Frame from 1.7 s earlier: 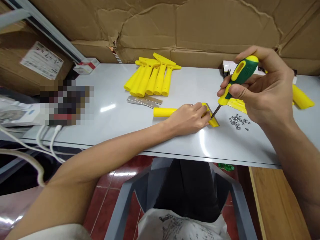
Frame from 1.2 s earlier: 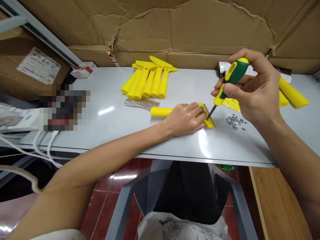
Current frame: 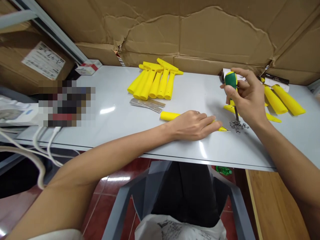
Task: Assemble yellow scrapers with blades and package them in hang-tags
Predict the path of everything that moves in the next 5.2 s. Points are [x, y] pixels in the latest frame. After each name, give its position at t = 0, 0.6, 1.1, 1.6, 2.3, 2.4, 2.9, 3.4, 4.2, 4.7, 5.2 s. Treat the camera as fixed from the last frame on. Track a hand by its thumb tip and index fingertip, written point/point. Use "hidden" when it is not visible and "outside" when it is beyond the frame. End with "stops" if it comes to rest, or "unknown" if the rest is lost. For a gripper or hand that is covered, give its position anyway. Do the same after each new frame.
green and yellow screwdriver: [233, 93] [216, 99] [216, 103] [222, 104] stops
yellow scraper with blade: [194, 121] [189, 116] [191, 111] [195, 101] [190, 108] [190, 108] [196, 105] [201, 108] [199, 106] stops
small metal screw: hidden hidden hidden hidden hidden [239, 143] [232, 116] [225, 115] [212, 113] [213, 111] hidden
left hand: [212, 126]/[216, 124] [205, 113]/[205, 116] [207, 112]/[207, 114] [212, 105]/[206, 98] [204, 114]/[197, 113] [204, 112]/[198, 111] [207, 112]/[200, 112] [226, 115]/[214, 107] [221, 110]/[211, 102] [216, 106]/[207, 104] unknown
right hand: [225, 89]/[231, 70] [217, 102]/[208, 98] [218, 105]/[206, 101] [212, 109]/[212, 110] [240, 141]/[249, 137] [241, 141]/[249, 139] [235, 119]/[232, 121] [216, 115]/[215, 121] [219, 121]/[216, 124] [213, 117]/[217, 121] [216, 113]/[212, 111]

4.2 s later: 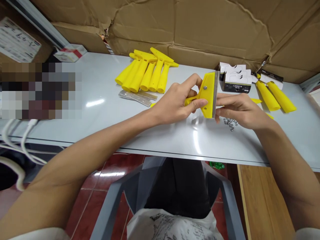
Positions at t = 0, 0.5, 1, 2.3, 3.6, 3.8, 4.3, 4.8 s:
green and yellow screwdriver: [216, 99] [216, 99] [216, 99] [216, 99] [216, 99] [216, 99] [216, 99] [201, 96]
yellow scraper with blade: [193, 100] [191, 98] [191, 98] [181, 118] [181, 119] [180, 119] [187, 113] [189, 112]
small metal screw: [206, 108] [207, 106] hidden [202, 116] [202, 118] [201, 117] hidden hidden
right hand: [212, 116]/[209, 119] [206, 112]/[211, 117] [209, 108]/[206, 106] [210, 117]/[211, 115] [200, 120]/[200, 118] [200, 120]/[200, 114] [217, 97]/[214, 95] [212, 99]/[205, 96]

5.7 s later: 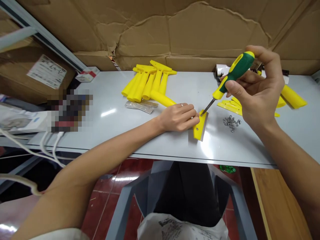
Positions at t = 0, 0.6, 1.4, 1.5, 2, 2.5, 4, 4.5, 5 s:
green and yellow screwdriver: [229, 80] [203, 90] [214, 89] [216, 88] [206, 93] hidden hidden hidden [219, 77]
yellow scraper with blade: [180, 111] [179, 110] [184, 112] [184, 112] [190, 108] [186, 105] [191, 101] stops
left hand: [197, 115]/[189, 124] [198, 113]/[194, 117] [200, 115]/[199, 114] [202, 119]/[201, 115] [200, 115]/[205, 111] [189, 108]/[193, 101] [188, 104]/[196, 97] [187, 103]/[194, 99] [187, 103]/[193, 98]
right hand: [226, 80]/[244, 52] [232, 104]/[247, 50] [227, 90]/[241, 52] [228, 87]/[241, 53] [228, 88]/[232, 56] unknown

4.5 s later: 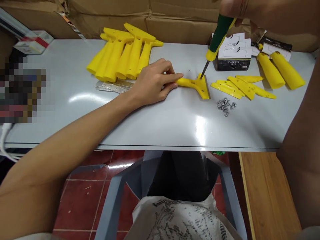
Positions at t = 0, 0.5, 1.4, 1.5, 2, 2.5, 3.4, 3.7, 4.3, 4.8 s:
green and yellow screwdriver: hidden [215, 40] [221, 24] [219, 26] [218, 29] [213, 35] [212, 33] [215, 32] [219, 32] [223, 37]

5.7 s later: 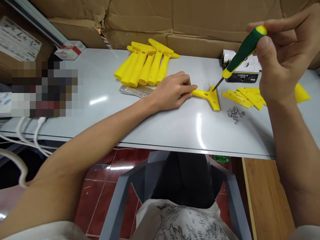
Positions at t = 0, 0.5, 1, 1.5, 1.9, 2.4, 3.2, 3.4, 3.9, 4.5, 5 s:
right hand: [262, 43]/[268, 24] [257, 46]/[263, 29] [254, 44]/[257, 24] [254, 49]/[255, 25] [249, 52]/[256, 24] [248, 52]/[258, 22] [243, 57]/[255, 19] [242, 57]/[251, 22] [237, 64]/[248, 21] [228, 67]/[248, 17] [228, 73]/[241, 27]

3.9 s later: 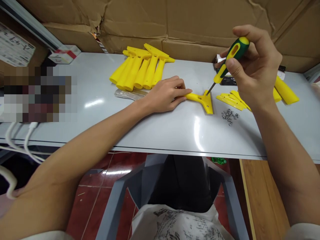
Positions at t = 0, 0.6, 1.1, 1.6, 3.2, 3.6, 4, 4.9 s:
right hand: [226, 70]/[235, 31] [219, 72]/[234, 27] [219, 78]/[228, 37] [216, 77]/[227, 44] [221, 68]/[238, 33] [219, 74]/[235, 40] [220, 72]/[237, 42] [219, 65]/[235, 43]

